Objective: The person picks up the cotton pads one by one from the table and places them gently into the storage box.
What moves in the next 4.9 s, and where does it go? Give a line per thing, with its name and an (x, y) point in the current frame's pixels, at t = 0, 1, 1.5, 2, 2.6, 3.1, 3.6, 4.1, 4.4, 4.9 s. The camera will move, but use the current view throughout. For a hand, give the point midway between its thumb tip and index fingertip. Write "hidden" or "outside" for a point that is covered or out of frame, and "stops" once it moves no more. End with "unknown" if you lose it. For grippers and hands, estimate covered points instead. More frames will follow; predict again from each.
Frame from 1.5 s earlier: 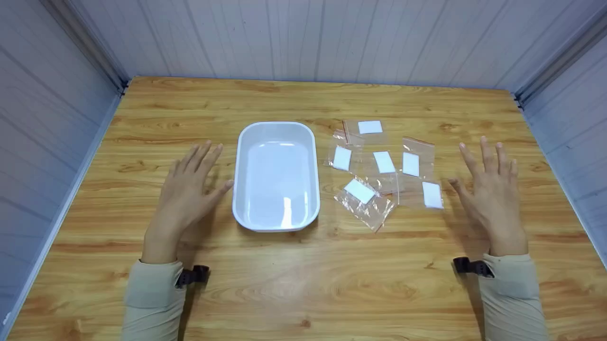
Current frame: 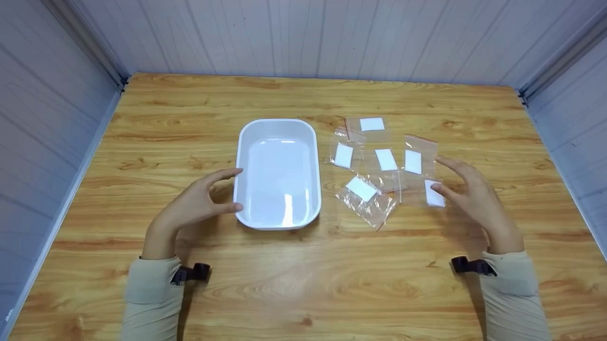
cotton pad in clear zip bag: (423, 191) (423, 191) (423, 191) (410, 194) (413, 191) (418, 185) (408, 178) (397, 178) (383, 176) (355, 166)
right hand: (432, 172) (399, 191) (394, 196) (393, 195) (398, 195) (407, 184) (411, 169) (400, 162) (387, 158) (361, 150)

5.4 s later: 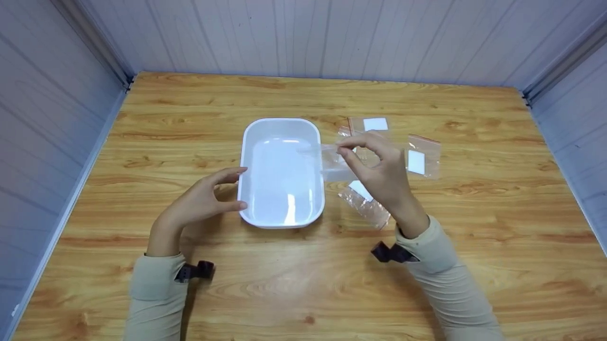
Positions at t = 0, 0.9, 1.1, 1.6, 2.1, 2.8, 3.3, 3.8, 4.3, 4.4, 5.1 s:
cotton pad in clear zip bag: (331, 163) (289, 181) (286, 185) (284, 187) (294, 177) stops
right hand: (336, 146) (289, 164) (284, 169) (277, 169) (290, 156) (320, 158) (342, 167) (359, 180) (371, 195) (371, 199) (372, 215)

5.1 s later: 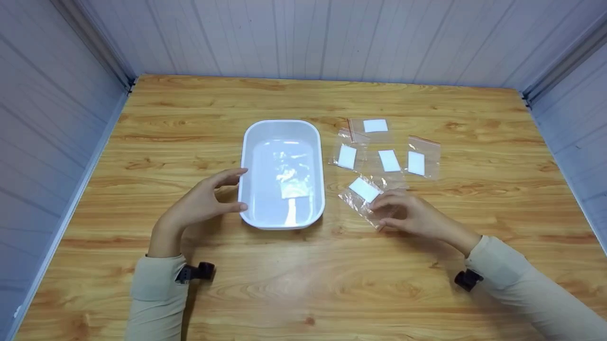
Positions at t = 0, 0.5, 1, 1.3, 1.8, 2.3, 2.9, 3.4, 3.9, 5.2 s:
cotton pad in clear zip bag: (366, 200) (366, 200) (366, 199) (366, 198) (366, 198) (366, 197) (369, 190) (367, 186) (366, 188) (344, 167)
right hand: (372, 216) (370, 221) (369, 223) (369, 223) (369, 221) (370, 217) (374, 204) (376, 191) (377, 183) (345, 165)

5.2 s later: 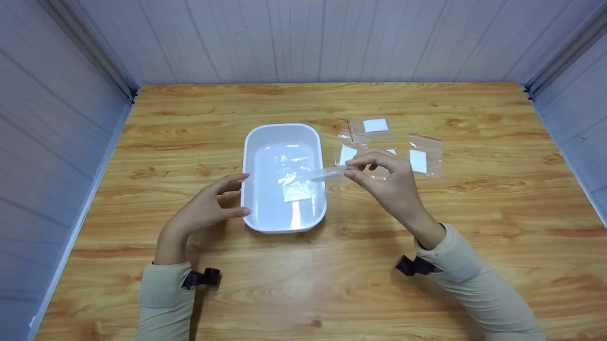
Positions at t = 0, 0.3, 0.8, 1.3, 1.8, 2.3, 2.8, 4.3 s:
cotton pad in clear zip bag: (332, 172) (318, 173) (305, 178) (298, 180) (287, 183) (281, 189) (277, 196) (282, 204)
right hand: (344, 167) (328, 165) (314, 169) (306, 174) (293, 176) (288, 182) (281, 194) (314, 174)

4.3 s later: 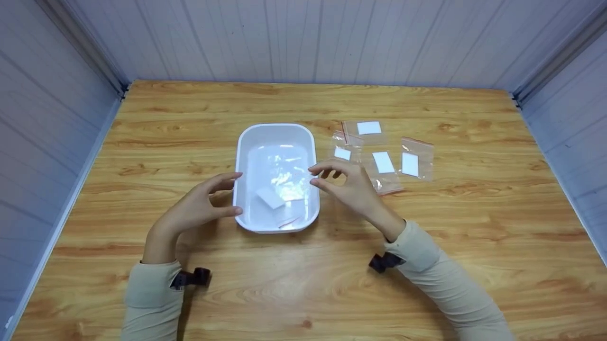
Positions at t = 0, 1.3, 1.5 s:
right hand: (307, 175) (363, 162) (366, 165)

